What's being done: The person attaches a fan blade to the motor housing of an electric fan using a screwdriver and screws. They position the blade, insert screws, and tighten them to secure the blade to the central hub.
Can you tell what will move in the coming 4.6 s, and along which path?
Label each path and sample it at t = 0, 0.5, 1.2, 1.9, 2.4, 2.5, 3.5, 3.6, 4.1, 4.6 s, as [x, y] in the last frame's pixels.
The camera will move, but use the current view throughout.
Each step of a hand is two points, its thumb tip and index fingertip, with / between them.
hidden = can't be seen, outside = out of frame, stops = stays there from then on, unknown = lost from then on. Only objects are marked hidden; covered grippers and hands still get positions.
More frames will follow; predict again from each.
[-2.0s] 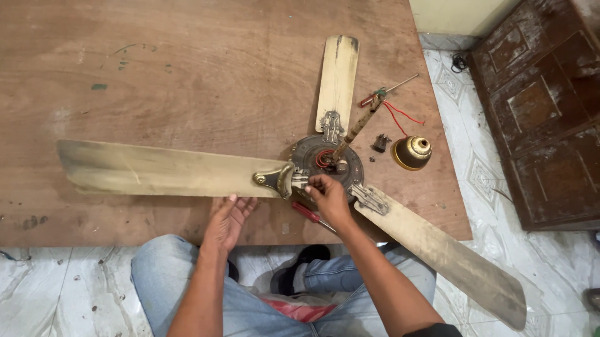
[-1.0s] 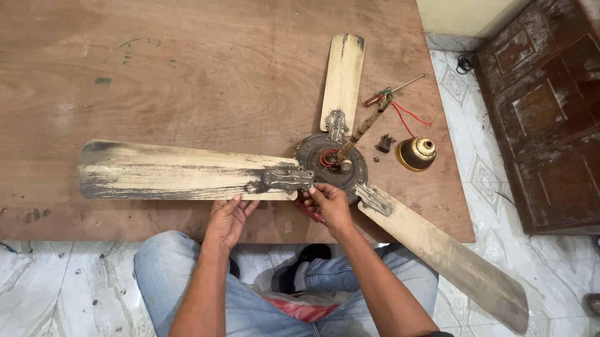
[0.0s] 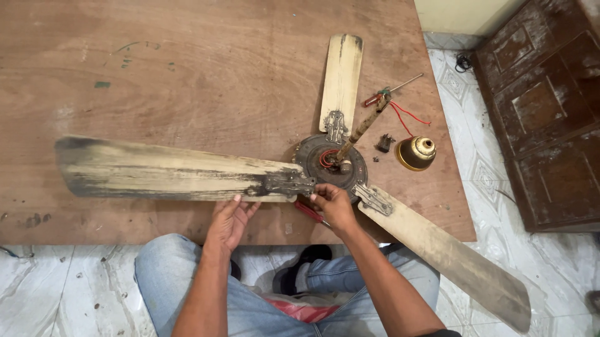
loose cream fan blade with metal bracket: [183, 174] [182, 187] [190, 176] [199, 190] [190, 186] [193, 187] [182, 198] [182, 198] [184, 194] [190, 189]
left hand: [238, 197]/[239, 185] [225, 198]/[225, 177] [238, 195]/[234, 180] [237, 196]/[246, 184] [243, 195]/[244, 184] [244, 196]/[245, 187] [249, 197]/[245, 188] [248, 197]/[245, 188] [249, 195]/[246, 187] [248, 192]/[246, 186]
right hand: [313, 194]/[312, 189] [316, 195]/[315, 187] [308, 192]/[306, 186] [316, 193]/[313, 186] [303, 190]/[298, 191] [304, 189]/[299, 189] [326, 198]/[317, 206] [323, 197]/[314, 205] stops

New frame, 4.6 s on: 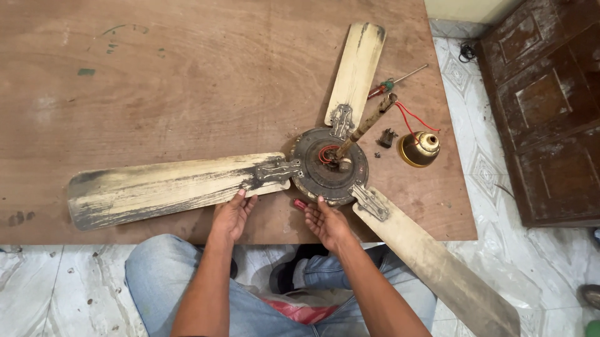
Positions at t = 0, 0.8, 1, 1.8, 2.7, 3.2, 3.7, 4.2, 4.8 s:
loose cream fan blade with metal bracket: [180, 186] [185, 180] [187, 179] [197, 186] [193, 189] stops
small dark screw with washer: hidden [390, 161] [383, 151] [378, 161] [305, 156] [308, 173] [309, 177] stops
left hand: [242, 189]/[240, 182] [243, 188]/[242, 181] [243, 189]/[241, 182] [244, 196]/[245, 191] [303, 168]/[302, 153] [307, 177]/[308, 168] [308, 182]/[310, 172] [304, 182]/[305, 174] [303, 183]/[306, 175]
right hand: [320, 197]/[309, 206] [383, 161]/[387, 154] [380, 152]/[383, 146] [378, 158]/[378, 156] [309, 159]/[305, 155] [313, 171]/[308, 178] [314, 177]/[308, 184] stops

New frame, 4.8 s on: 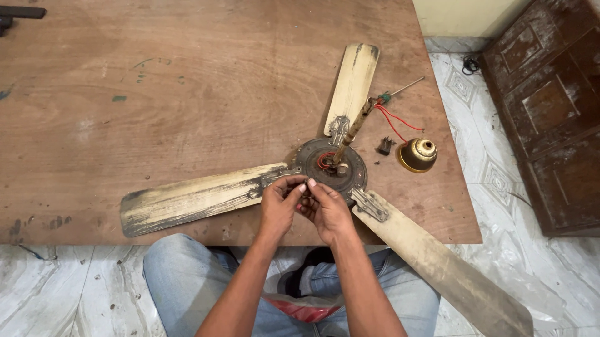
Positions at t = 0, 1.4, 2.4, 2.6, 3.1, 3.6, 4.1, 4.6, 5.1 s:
small dark screw with washer: [307, 183] [306, 182] [303, 184] [302, 184] [304, 184] [307, 182] [313, 179] [304, 183] [306, 200]
left hand: [304, 186]/[306, 178] [302, 185]/[303, 177] [298, 185]/[304, 188] [297, 183]/[305, 188] [299, 183]/[306, 188] [301, 183]/[305, 180] [305, 177]/[306, 175] [298, 182]/[306, 187] [302, 201]/[310, 204]
right hand: [312, 182]/[305, 186] [312, 183]/[306, 185] [308, 188]/[303, 180] [305, 189]/[303, 181] [307, 189]/[306, 181] [314, 184]/[310, 180] [320, 176]/[313, 183] [308, 187]/[306, 182] [308, 204]/[306, 199]

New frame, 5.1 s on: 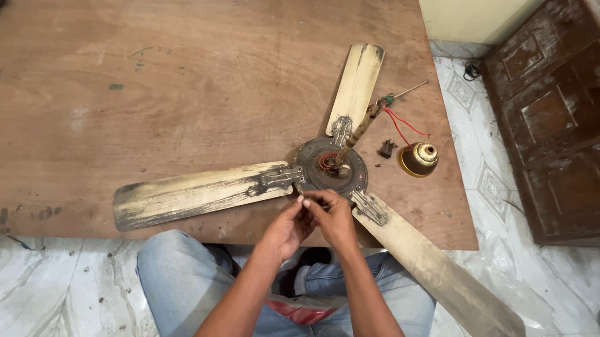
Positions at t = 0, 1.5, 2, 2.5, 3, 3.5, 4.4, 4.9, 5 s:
loose cream fan blade with metal bracket: [205, 192] [185, 178] [175, 191] [177, 189] [180, 186] [182, 185] [182, 187] stops
small dark screw with washer: [304, 198] [321, 168] [316, 177] [311, 158] [304, 162] stops
left hand: [300, 198]/[307, 202] [227, 193]/[216, 186] [223, 202]/[212, 193] stops
right hand: [306, 202]/[305, 197] [319, 165]/[318, 161] [314, 176]/[315, 170] [309, 157]/[308, 151] [304, 161]/[301, 156] [308, 162]/[301, 158] [302, 162]/[307, 159] stops

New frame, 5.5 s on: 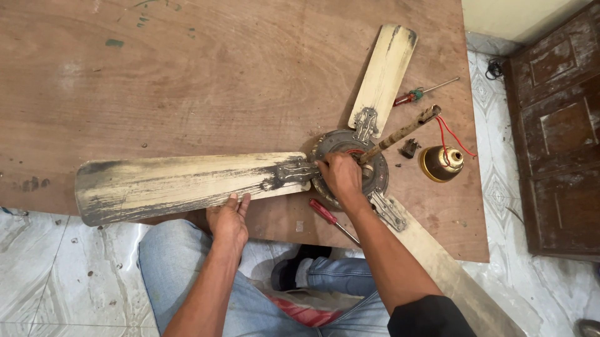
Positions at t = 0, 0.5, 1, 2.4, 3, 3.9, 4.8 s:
loose cream fan blade with metal bracket: [197, 183] [199, 186] [210, 183] [220, 193] stops
small dark screw with washer: [397, 165] [397, 165] [396, 169] [363, 175] [352, 192] [357, 189] [364, 192]
left hand: [235, 195]/[219, 188] [233, 197]/[218, 188] [231, 199]/[221, 190] [319, 190]/[322, 183] [344, 187]/[347, 186] [345, 183]/[348, 180] [359, 194]/[363, 187]
right hand: [318, 163]/[326, 163] [386, 190]/[388, 187] [396, 172]/[398, 165] [363, 176]/[366, 159] [353, 195]/[362, 174] [357, 194]/[357, 182] [362, 191]/[353, 193]

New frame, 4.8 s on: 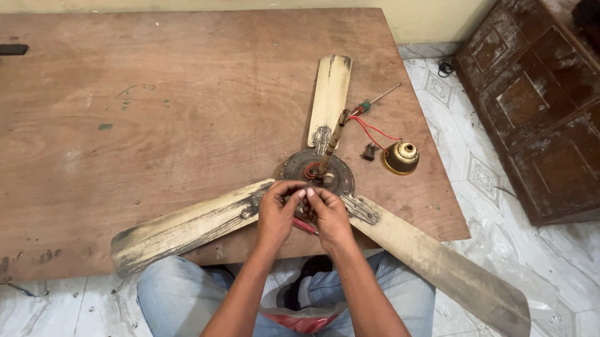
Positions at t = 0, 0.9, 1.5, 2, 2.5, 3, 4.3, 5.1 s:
loose cream fan blade with metal bracket: [199, 223] [199, 223] [199, 223] [199, 223] [188, 221] [168, 219] [165, 210] [166, 210]
small dark screw with washer: [306, 189] [304, 193] [301, 196] [318, 206] [298, 189] [298, 188] [286, 184] [287, 183]
left hand: [303, 192]/[305, 186] [298, 189]/[307, 195] [296, 193]/[303, 198] [258, 224]/[265, 230] [215, 231]/[204, 234] [211, 228]/[192, 227] [208, 223]/[186, 222] [208, 223]/[188, 222]
right hand: [310, 191]/[304, 194] [306, 196]/[306, 190] [304, 200]/[304, 190] [317, 208]/[317, 201] [300, 190]/[301, 183] [299, 190]/[300, 182] [289, 188]/[286, 182] [290, 190]/[288, 178]

